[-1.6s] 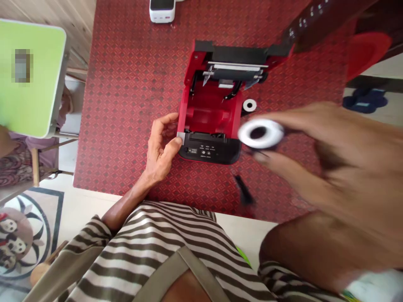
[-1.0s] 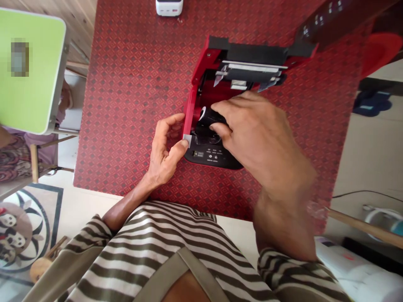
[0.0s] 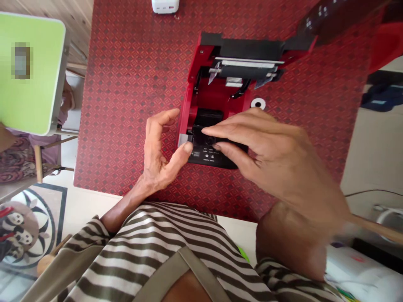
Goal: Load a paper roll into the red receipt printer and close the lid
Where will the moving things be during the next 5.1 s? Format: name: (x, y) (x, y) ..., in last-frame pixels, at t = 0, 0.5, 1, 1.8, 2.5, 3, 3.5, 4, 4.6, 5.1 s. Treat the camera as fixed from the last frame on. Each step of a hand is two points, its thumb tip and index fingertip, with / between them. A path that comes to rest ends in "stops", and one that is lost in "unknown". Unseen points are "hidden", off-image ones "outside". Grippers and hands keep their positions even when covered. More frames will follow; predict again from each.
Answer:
red and black receipt printer lid: (247, 59) (247, 59) (247, 59) (228, 99) (225, 104) (225, 103) (224, 104) (249, 58) stops
left hand: (188, 153)/(180, 113) (205, 150)/(214, 146) (208, 156)/(213, 151) (214, 164)/(216, 153) (217, 166)/(217, 143) (190, 129)/(179, 113) (189, 127)/(176, 114) (185, 140)/(177, 115) (185, 136)/(181, 113) (185, 139)/(178, 114)
right hand: (219, 138)/(195, 138) (226, 140)/(212, 152) (248, 123)/(220, 128) (255, 130)/(227, 124) (231, 151)/(217, 139) (237, 148)/(225, 125) (231, 153)/(228, 130) (234, 168)/(261, 148) (228, 170)/(253, 151) (233, 168)/(252, 149)

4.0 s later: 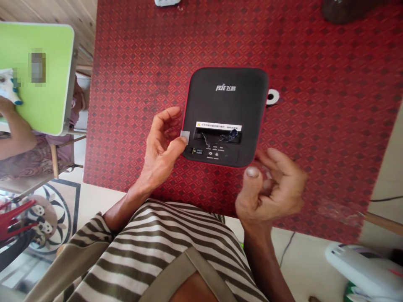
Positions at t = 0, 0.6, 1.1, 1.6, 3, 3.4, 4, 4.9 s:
black paper roll with white end: hidden hidden (214, 114) (214, 114) (220, 113) (335, 139) (256, 143) (260, 150)
black paper roll with white end: (271, 98) (271, 98) (271, 98) (271, 98) (271, 98) (271, 98) (271, 98) (372, 100)
left hand: (187, 137)/(179, 112) (187, 133)/(183, 109) (187, 137)/(181, 111) (177, 143)/(171, 112) (203, 181)/(182, 109) stops
right hand: (241, 167)/(271, 144) (235, 168)/(262, 148) (239, 166)/(261, 146) (239, 125)/(239, 104) (217, 115)/(209, 111) (300, 145)/(309, 124) (243, 157)/(256, 136) (280, 133)/(280, 89)

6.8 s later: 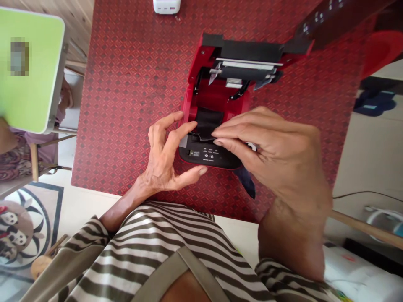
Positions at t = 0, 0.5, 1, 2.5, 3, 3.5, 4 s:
red and black receipt printer lid: (249, 60) (249, 60) (249, 60) (222, 102) (250, 58) stops
left hand: (206, 175)/(197, 124) (215, 175)/(211, 144) (207, 173)/(206, 148) (208, 178)/(198, 125) (199, 179)/(188, 121) (180, 142)/(180, 122) (184, 138)/(181, 125)
right hand: (216, 134)/(202, 145) (219, 151)/(208, 146) unknown

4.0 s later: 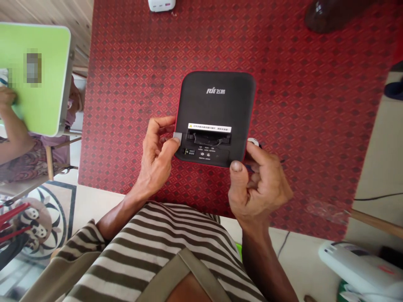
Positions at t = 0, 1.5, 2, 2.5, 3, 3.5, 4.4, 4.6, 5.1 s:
black paper roll with white end: (253, 143) (253, 143) (253, 143) (253, 143) (253, 143) (253, 143) (331, 138) (230, 116) (210, 114)
black paper roll with white end: hidden (196, 117) (202, 117) (365, 71) (272, 101) stops
left hand: (179, 137)/(177, 124) (169, 141)/(178, 117) (170, 140)/(177, 117) (168, 142)/(176, 118) (167, 142)/(176, 117) (167, 144)/(177, 117) (171, 164)/(172, 116) (183, 205)/(186, 129) (196, 164)/(192, 125)
right hand: (230, 163)/(237, 141) (205, 117)/(201, 124) (209, 121)/(204, 120) (302, 90)/(340, 68) (253, 108)/(264, 98) (259, 143)/(259, 128) (292, 158)/(284, 103) (231, 124)/(218, 112) (213, 118)/(204, 120)

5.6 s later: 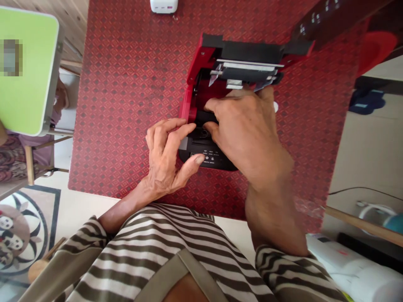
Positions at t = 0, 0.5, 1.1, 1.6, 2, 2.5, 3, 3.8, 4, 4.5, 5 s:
black paper roll with white end: (205, 118) (208, 116) (213, 119) (212, 119) (205, 120) (204, 118) (203, 119) (211, 121) (211, 121) (212, 128) (213, 135)
red and black receipt printer lid: (249, 60) (249, 60) (249, 60) (249, 60) (249, 60) (249, 60) (249, 60) (249, 60) (245, 65) (228, 96) (229, 95)
left hand: (206, 164)/(198, 127) (200, 158)/(198, 133) (205, 146)/(211, 142) (209, 147)/(213, 148) (201, 144)/(210, 144) (202, 142)/(210, 143) (204, 139)/(213, 141) (202, 148)/(214, 150) (201, 149)/(214, 151) (208, 160)/(214, 155) (198, 157)/(227, 149)
right hand: (201, 116)/(207, 124) (214, 141)/(187, 141) (224, 147)/(212, 152) (239, 129)/(220, 129) (218, 114)/(208, 125) (214, 115)/(204, 124) (211, 117)/(199, 123) (362, 37)/outside (265, 65)/(251, 45) (252, 115)/(222, 116) (255, 107)/(230, 111)

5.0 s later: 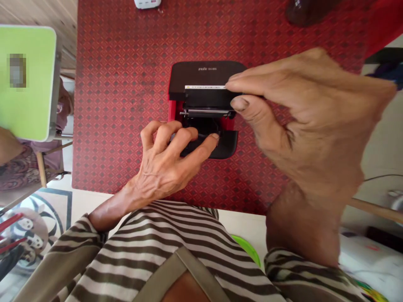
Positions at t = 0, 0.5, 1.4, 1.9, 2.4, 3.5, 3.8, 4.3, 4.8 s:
black paper roll with white end: (201, 125) (204, 123) hidden hidden hidden (201, 121) (201, 121) (195, 108) (204, 110)
red and black receipt printer lid: (208, 81) (210, 79) (206, 92) (207, 93) (206, 94) (213, 81) (225, 44) stops
left hand: (189, 149)/(216, 138) (190, 151)/(227, 136) (201, 179)/(195, 116) (197, 177)/(194, 121) (165, 139)/(155, 102) (172, 135)/(170, 112) (171, 136)/(161, 104) (173, 142)/(163, 106) (173, 140)/(166, 105)
right hand: (233, 89)/(212, 97) (234, 84)/(215, 91) (223, 139)/(201, 124) (221, 142)/(200, 124) (203, 150)/(205, 124) (234, 153)/(232, 133) (244, 143)/(240, 124) (191, 110)/(190, 115) (196, 116)/(195, 116)

